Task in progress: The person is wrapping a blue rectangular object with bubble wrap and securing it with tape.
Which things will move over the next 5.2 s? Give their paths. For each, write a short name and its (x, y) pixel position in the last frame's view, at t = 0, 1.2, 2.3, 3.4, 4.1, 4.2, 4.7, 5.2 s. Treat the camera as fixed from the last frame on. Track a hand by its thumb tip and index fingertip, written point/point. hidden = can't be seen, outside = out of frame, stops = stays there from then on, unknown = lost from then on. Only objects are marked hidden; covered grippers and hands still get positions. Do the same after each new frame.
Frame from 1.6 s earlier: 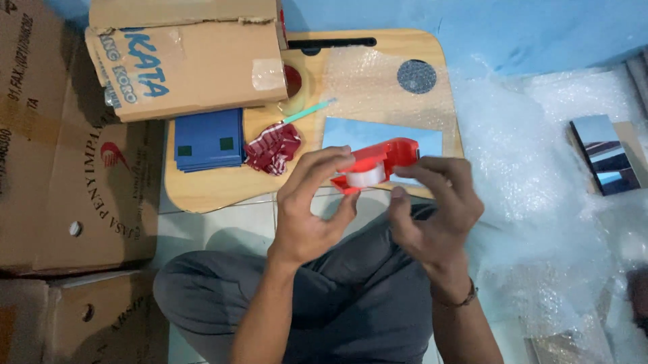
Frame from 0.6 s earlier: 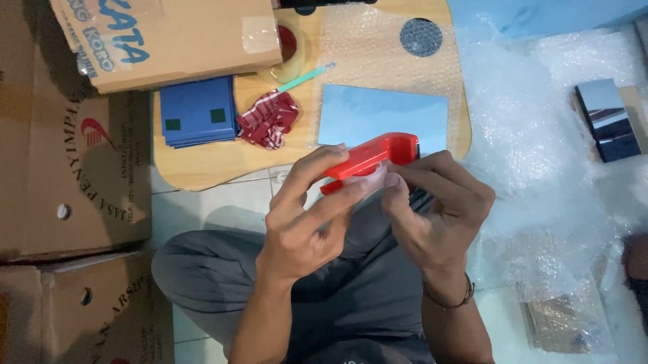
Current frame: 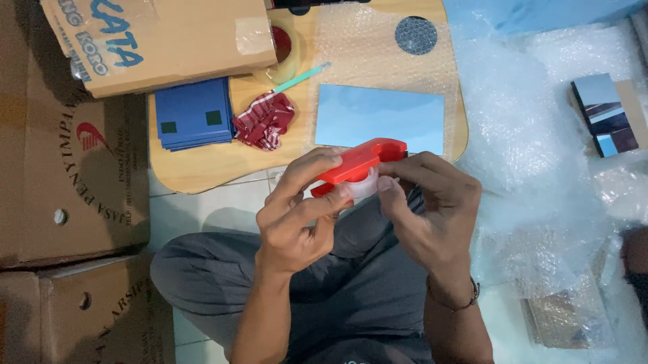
red tape dispenser: (359, 168) (358, 174) (364, 179) (374, 196) (378, 194) stops
left hand: (351, 198)/(350, 193) (349, 193)/(355, 193) (355, 196)/(360, 196) (357, 223)/(361, 226) (368, 216)/(346, 206) (372, 217)/(352, 201) (370, 221)/(361, 212) (369, 220)/(361, 217)
right hand: (383, 187)/(379, 168) (380, 182)/(372, 172) (384, 188)/(382, 187) (385, 218)/(390, 222) (373, 217)/(386, 206) (373, 218)/(386, 209) (398, 221)/(402, 209) (384, 222)/(400, 201)

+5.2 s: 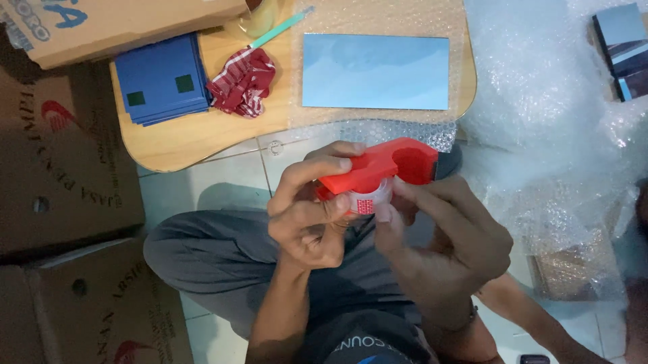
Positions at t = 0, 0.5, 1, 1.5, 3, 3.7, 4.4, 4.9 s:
red tape dispenser: (377, 174) (370, 175) (367, 175) (365, 174) (353, 180) (353, 184) (359, 188) (351, 180)
tape piece with red patterned tab: (364, 206) (355, 208) (351, 209) (346, 209) hidden hidden hidden hidden
left hand: (363, 205)/(352, 205) (355, 208)/(338, 207) (354, 207)/(334, 209) (352, 206)/(332, 206) (352, 222)/(345, 236) (350, 221)/(343, 234) (361, 225)/(346, 238) (352, 214)/(341, 221)
right hand: (380, 206)/(399, 181) (382, 204)/(389, 191) (379, 202)/(387, 194) (379, 202)/(383, 191) (362, 228)/(378, 219) (369, 217)/(371, 218) (376, 222)/(383, 220) (363, 216)/(382, 207)

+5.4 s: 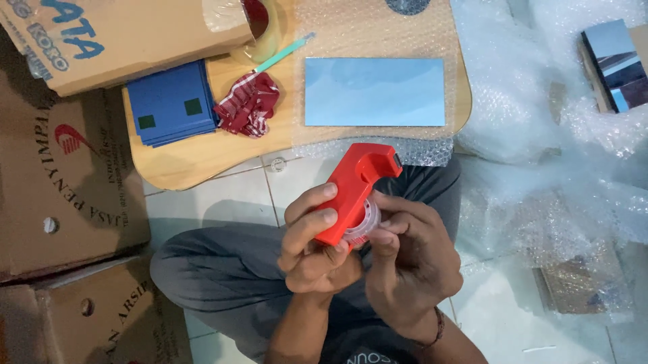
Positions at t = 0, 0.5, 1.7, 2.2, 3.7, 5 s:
red tape dispenser: (355, 194) (342, 185) (336, 173) (345, 177) (351, 180) (340, 191)
tape piece with red patterned tab: hidden hidden (357, 203) (363, 212) (367, 210) (414, 183)
left hand: (363, 231)/(348, 243) (351, 216)/(341, 228) (351, 207)/(353, 208) (354, 216)/(361, 218) (362, 217)/(361, 219) (331, 211)/(318, 179)
right hand: (378, 227)/(382, 225) (364, 216)/(372, 211) (376, 184)/(361, 178) (377, 200)/(374, 199) (386, 197)/(371, 199) (441, 178)/(419, 186)

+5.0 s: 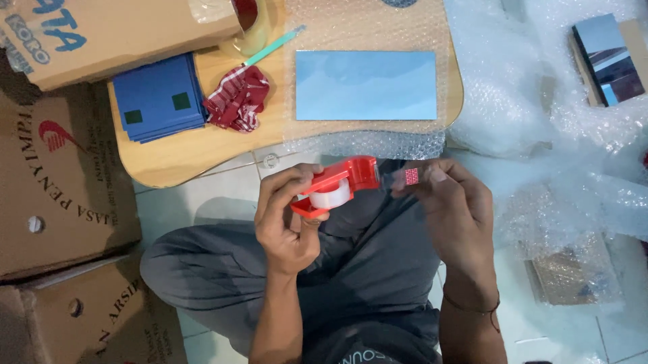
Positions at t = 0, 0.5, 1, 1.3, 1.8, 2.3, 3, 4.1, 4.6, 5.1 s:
red tape dispenser: (336, 186) (337, 190) (336, 199) (335, 198) (333, 203) (270, 200) (230, 210) (242, 138) (227, 137) (227, 137)
bubble wrap sheet: (366, 66) (366, 66) (366, 66) (366, 66) (366, 66) (366, 66) (366, 66) (371, 55) (363, 42) (357, 35)
tape piece with red patterned tab: (411, 177) (403, 177) hidden hidden hidden (352, 187) hidden (303, 179) stops
left hand: (327, 207)/(313, 174) (327, 211)/(310, 178) (319, 224)/(302, 189) (320, 221)/(301, 189) (315, 232)/(297, 196) (255, 227)/(223, 192) (217, 236)/(191, 205) (241, 153)/(213, 137) (317, 169)/(311, 143) (342, 116)/(337, 100)
right hand: (439, 171)/(417, 180) (407, 168)/(420, 180) (396, 179)/(394, 187) (397, 178)/(395, 188) (390, 184)/(389, 192) (354, 187)/(358, 184) (303, 165)/(310, 171) (365, 152)/(378, 136) (386, 129)/(386, 124) (383, 93)/(380, 81)

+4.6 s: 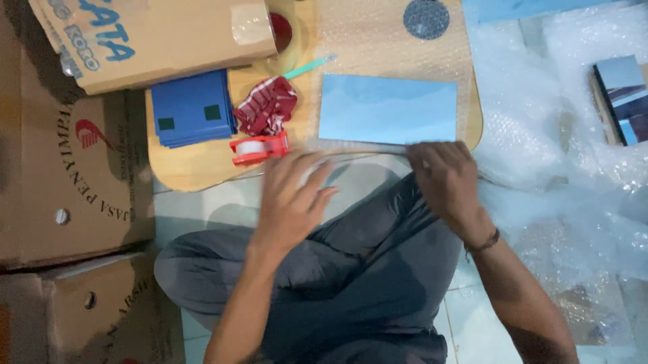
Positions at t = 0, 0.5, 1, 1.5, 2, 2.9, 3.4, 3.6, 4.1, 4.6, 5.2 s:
blue-backed rectangular mirror: (388, 109) (388, 109) (395, 103) (395, 103) (391, 104) (451, 52) (408, 85) (398, 91) (394, 97) (396, 104) (401, 111)
bubble wrap sheet: (393, 71) (388, 63) (391, 66) (393, 66) (390, 63) (394, 108) (401, 65) (398, 64) (398, 64) (400, 65) (406, 66)
left hand: (340, 185)/(337, 160) (367, 137)/(364, 122) (368, 105)/(374, 73) (368, 130)/(364, 87) (363, 129)/(390, 59) (405, 38)/(406, 36) (392, 86)/(393, 99) (380, 101)/(383, 109) (376, 120)/(376, 122) (376, 142)/(375, 128) (364, 130)/(362, 138)
right hand: (409, 153)/(409, 147) (408, 119)/(406, 108) (417, 162)/(415, 159) (413, 166)/(414, 160) (410, 167)/(409, 161) (412, 160)/(412, 153) (413, 153)/(411, 149) (413, 152)/(411, 148) (412, 152)/(408, 146) (418, 153)/(415, 147) (430, 148)/(436, 142)

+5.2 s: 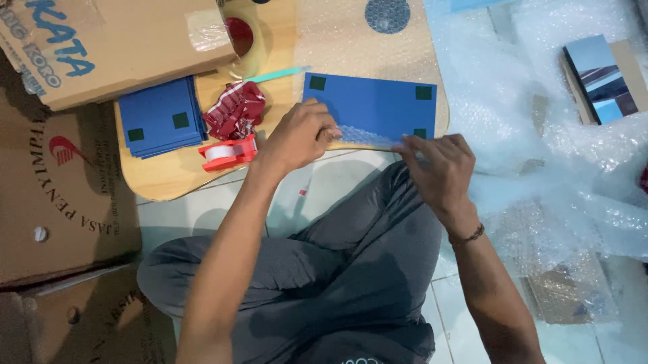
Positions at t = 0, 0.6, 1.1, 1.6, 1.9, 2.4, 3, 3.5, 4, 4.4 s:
red tape dispenser: (229, 153) (229, 153) (229, 153) (233, 158) (330, 111) (369, 109) stops
left hand: (334, 130)/(333, 137) (333, 123)/(332, 116) (319, 138)/(331, 120) (239, 178)/(220, 152) (340, 132)/(317, 100) (370, 129)/(362, 92) (371, 131)/(365, 94) (366, 127)/(360, 91) stops
right hand: (399, 143)/(405, 137) (406, 126)/(411, 120) (365, 145)/(366, 132) (358, 138)/(364, 133) (363, 138)/(366, 132) (412, 109)/(410, 110) (402, 104)/(400, 107) (411, 97)/(395, 110) (404, 103)/(403, 118) (402, 103)/(402, 120)

